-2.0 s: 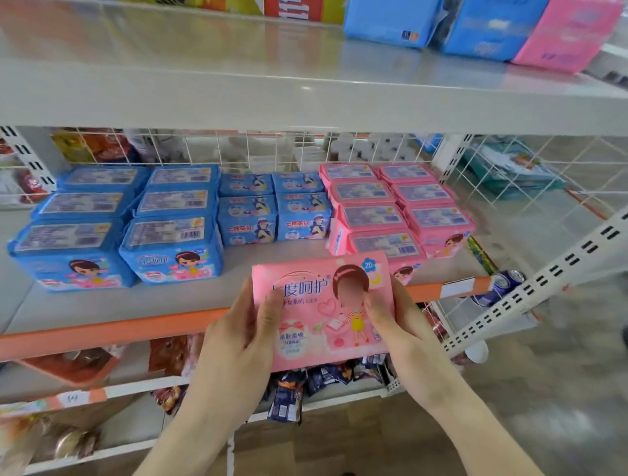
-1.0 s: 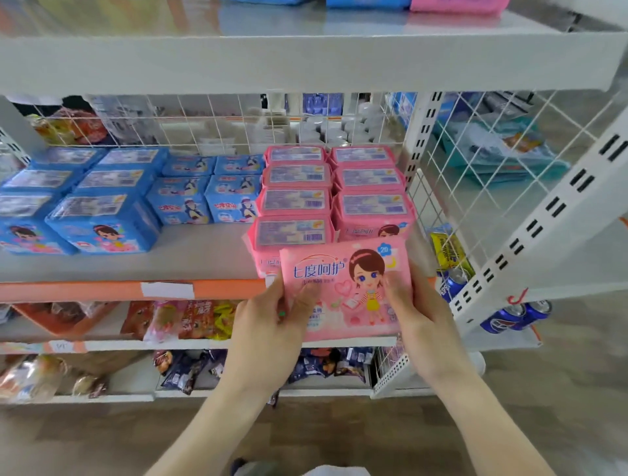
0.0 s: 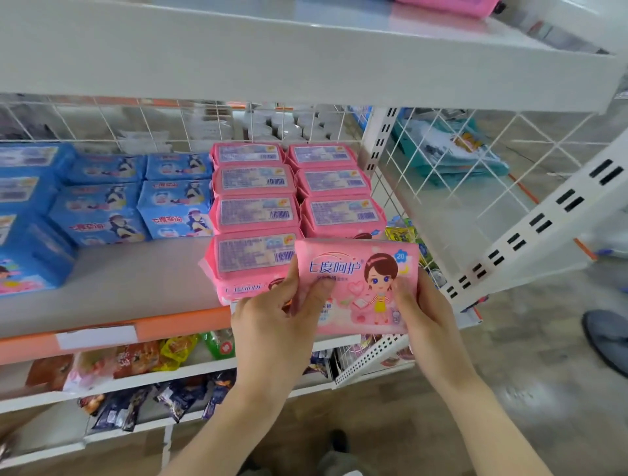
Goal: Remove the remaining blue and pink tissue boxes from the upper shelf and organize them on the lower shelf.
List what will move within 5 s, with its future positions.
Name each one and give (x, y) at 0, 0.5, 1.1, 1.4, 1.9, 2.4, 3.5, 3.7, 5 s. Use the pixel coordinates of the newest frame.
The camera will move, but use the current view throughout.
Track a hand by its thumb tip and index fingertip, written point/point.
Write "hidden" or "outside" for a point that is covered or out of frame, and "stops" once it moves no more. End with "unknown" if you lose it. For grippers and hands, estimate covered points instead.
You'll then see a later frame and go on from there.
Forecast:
pink tissue pack with cartoon girl: (357, 286) (390, 258) (387, 250) (366, 258) (356, 252) (352, 250) (347, 253) (347, 253) (355, 255)
left hand: (328, 281)/(319, 298) (371, 256)/(335, 236) (364, 265)/(357, 262) (352, 277)/(334, 271) (337, 277)/(329, 271) (333, 274)/(322, 271) (233, 251)/(238, 230) (233, 252)/(236, 228) outside
right hand: (396, 277)/(381, 267) (428, 255)/(409, 241) (422, 256)/(406, 251) (384, 278)/(386, 262) (369, 278)/(375, 241) (363, 276)/(383, 230) (375, 232)/(372, 204) (375, 231)/(373, 205) outside

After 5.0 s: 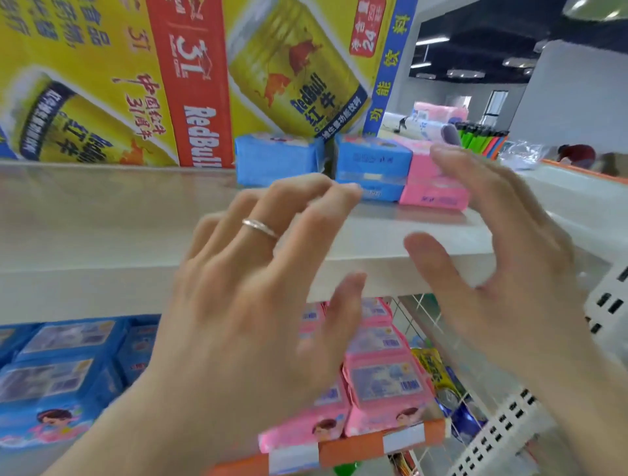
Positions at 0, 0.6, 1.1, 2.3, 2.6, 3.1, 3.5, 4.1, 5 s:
small blue tissue pack with hatted woman: (278, 159) (278, 159) (276, 154) outside outside outside outside outside (172, 424)
left hand: (395, 277)/(324, 217) (272, 128)/(258, 85) (228, 122)/(219, 61) outside outside outside outside outside (137, 464)/(132, 453)
right hand: (420, 227)/(438, 157) (284, 142)/(294, 83) (252, 165)/(259, 105) unknown

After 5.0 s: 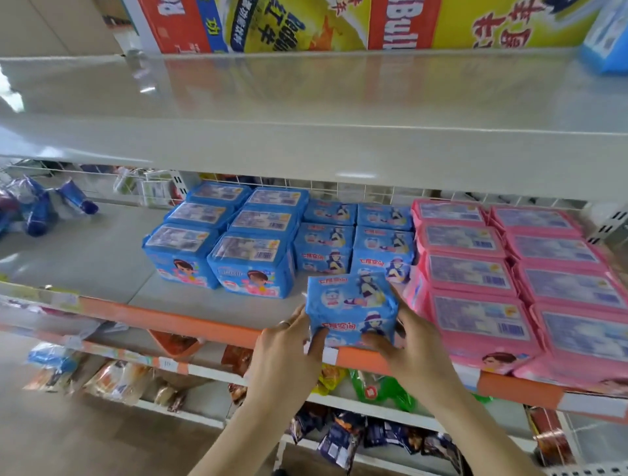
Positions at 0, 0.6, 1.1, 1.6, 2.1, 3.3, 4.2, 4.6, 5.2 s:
small blue tissue pack with hatted woman: (351, 308) (323, 274) (321, 269) (321, 262) (319, 269) stops
left hand: (327, 330)/(320, 320) (292, 287)/(291, 287) (295, 286)/(295, 284) (293, 284)/(297, 282) (306, 286)/(304, 280) outside outside outside outside
right hand: (360, 336)/(379, 279) (328, 297)/(347, 281) (328, 292)/(342, 273) (329, 284)/(340, 267) (333, 289)/(370, 260) outside unknown

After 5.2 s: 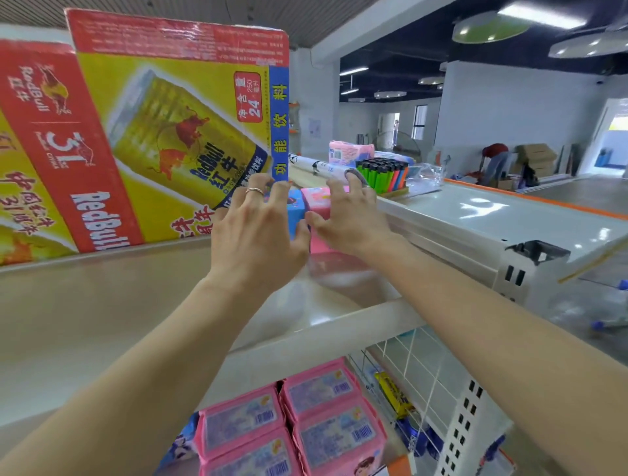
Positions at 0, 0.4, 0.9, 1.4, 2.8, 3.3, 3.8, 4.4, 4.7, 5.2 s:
pink tissue pack with cartoon girl: (324, 216) (337, 215) (348, 185) (223, 234) outside outside outside outside outside outside
left hand: (302, 221)/(283, 183) (304, 226)/(288, 196) (266, 160)/(264, 176) (144, 186)/(174, 206) unknown
right hand: (307, 213)/(328, 182) (319, 227)/(337, 191) (355, 218)/(366, 159) (245, 314)/(226, 230) outside outside outside outside outside outside

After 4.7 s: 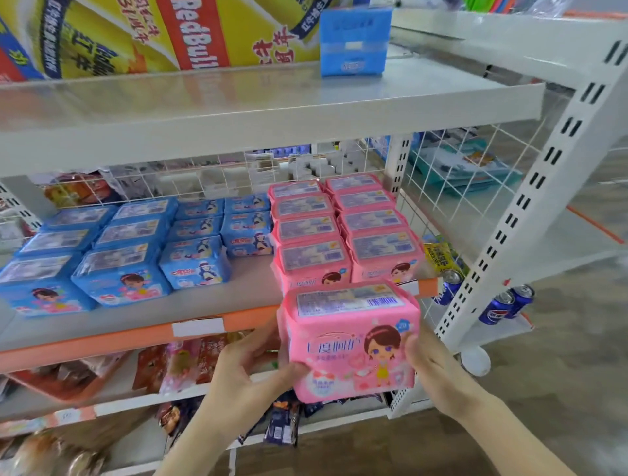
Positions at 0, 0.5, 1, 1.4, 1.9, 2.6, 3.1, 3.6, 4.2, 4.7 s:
pink tissue pack with cartoon girl: (351, 341) (358, 278) (297, 246) (286, 225) (324, 198) (309, 196) (305, 186) (292, 172) stops
left hand: (308, 370)/(308, 324) (301, 304)/(296, 273) (281, 259)/(282, 241) (281, 243)/(273, 224) (303, 224)/(294, 208) (293, 213)/(291, 199) (289, 199)/(289, 184) (279, 183)/(278, 166) (289, 181)/(279, 176) (270, 185)/(265, 199)
right hand: (407, 330)/(376, 303) (386, 258)/(362, 260) (349, 230)/(342, 233) (341, 222)/(344, 230) (351, 204)/(355, 204) (339, 195)/(342, 193) (328, 187)/(333, 179) (315, 174)/(315, 169) (317, 178)/(319, 170) (339, 172)/(343, 161)

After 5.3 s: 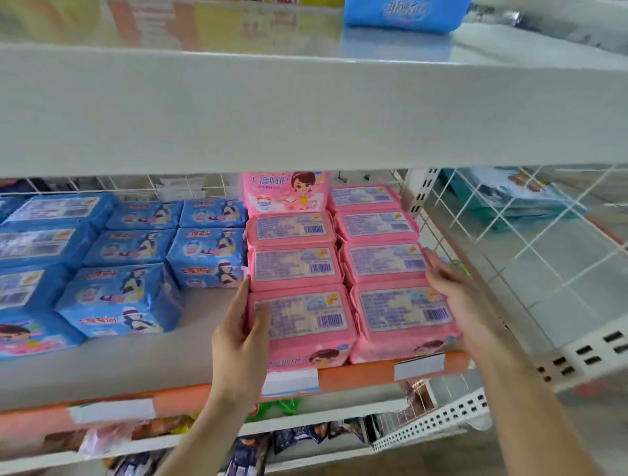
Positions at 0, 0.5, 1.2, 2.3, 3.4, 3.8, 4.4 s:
blue tissue pack with cartoon girl: (405, 14) (405, 14) (405, 14) (405, 14) outside outside hidden
left hand: (264, 304)/(257, 271) (291, 378)/(256, 310) (281, 383)/(234, 320) unknown
right hand: (423, 269)/(418, 249) (468, 297)/(438, 289) (450, 326)/(482, 280) unknown

